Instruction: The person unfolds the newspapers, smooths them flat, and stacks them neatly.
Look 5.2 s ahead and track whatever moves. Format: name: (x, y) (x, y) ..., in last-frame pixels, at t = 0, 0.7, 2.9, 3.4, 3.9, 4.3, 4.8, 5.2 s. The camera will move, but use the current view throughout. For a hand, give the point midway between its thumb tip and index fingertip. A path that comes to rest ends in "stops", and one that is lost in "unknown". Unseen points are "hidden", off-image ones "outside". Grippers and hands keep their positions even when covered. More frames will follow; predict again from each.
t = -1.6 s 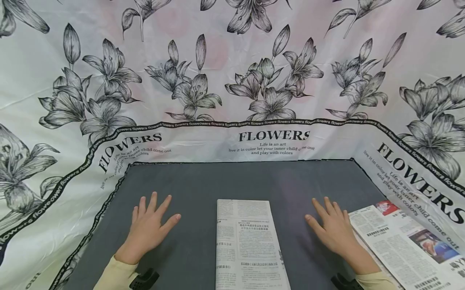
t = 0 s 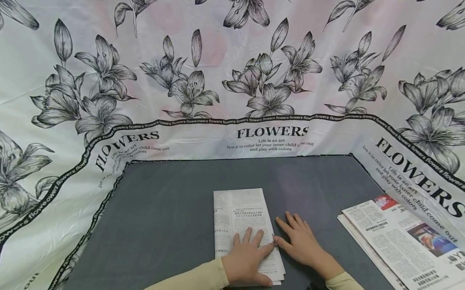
newspaper with red masthead and orange page: (245, 234) (246, 235) (210, 229) (221, 233) (225, 234) (225, 234) (223, 232) (222, 221)
left hand: (279, 262) (280, 258) (156, 217) (152, 209) (217, 235) (223, 240) (222, 228) (234, 207)
right hand: (278, 226) (278, 226) (259, 234) (273, 233) (266, 227) (257, 230) (257, 233) (248, 252)

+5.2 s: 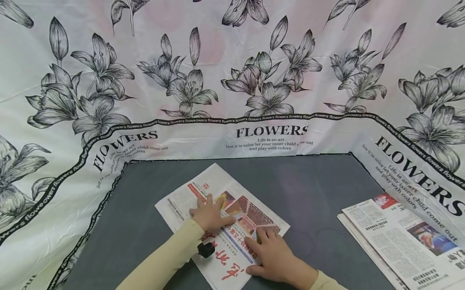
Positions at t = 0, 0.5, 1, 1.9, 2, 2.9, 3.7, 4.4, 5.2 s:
newspaper with red masthead and orange page: (222, 221) (230, 211) (231, 212) (230, 212) (230, 214) (232, 210) (232, 211) (232, 210) (264, 211)
left hand: (233, 207) (246, 204) (249, 205) (189, 238) (187, 242) (190, 243) (194, 243) unknown
right hand: (248, 252) (238, 252) (238, 252) (203, 242) (193, 248) (188, 249) (201, 228) (251, 182) (339, 213)

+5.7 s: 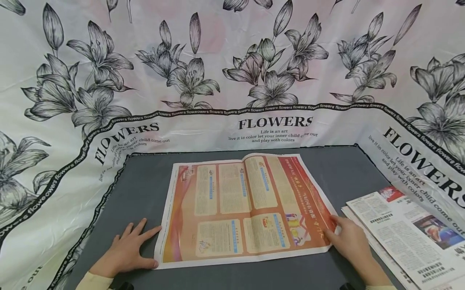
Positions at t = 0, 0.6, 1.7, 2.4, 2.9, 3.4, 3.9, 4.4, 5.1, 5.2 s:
newspaper with red masthead and orange page: (246, 208) (246, 209) (244, 208) (243, 219) (244, 219) (244, 214) (244, 212) stops
left hand: (166, 241) (178, 227) (213, 215) (214, 264) (248, 267) (263, 253) unknown
right hand: (330, 221) (316, 213) (275, 210) (265, 196) (240, 194) (229, 192) (229, 188) (234, 185) (292, 209) (292, 209)

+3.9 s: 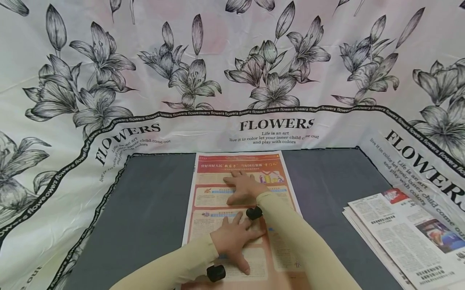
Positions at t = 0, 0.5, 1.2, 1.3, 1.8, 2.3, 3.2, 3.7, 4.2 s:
right hand: (230, 189) (235, 187) (293, 211) (293, 211) (313, 197) (312, 218) (314, 232) (313, 233) (312, 235)

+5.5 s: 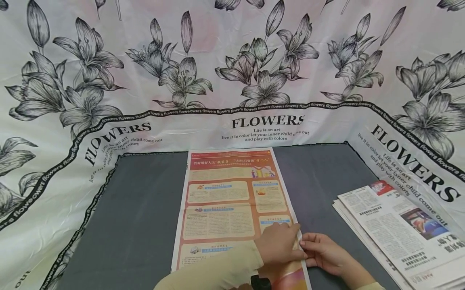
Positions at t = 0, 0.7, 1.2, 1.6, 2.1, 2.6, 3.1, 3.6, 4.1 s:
right hand: (302, 243) (300, 243) (253, 216) (188, 242) (171, 257) (175, 256) (184, 250) (196, 235) (217, 204)

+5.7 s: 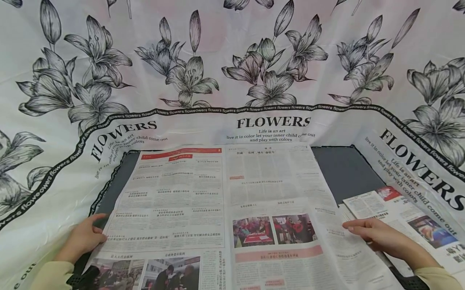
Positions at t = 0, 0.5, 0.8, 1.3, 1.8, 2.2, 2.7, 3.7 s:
left hand: (109, 226) (109, 226) (108, 222) (161, 203) (169, 212) (168, 215) (174, 212) (150, 218)

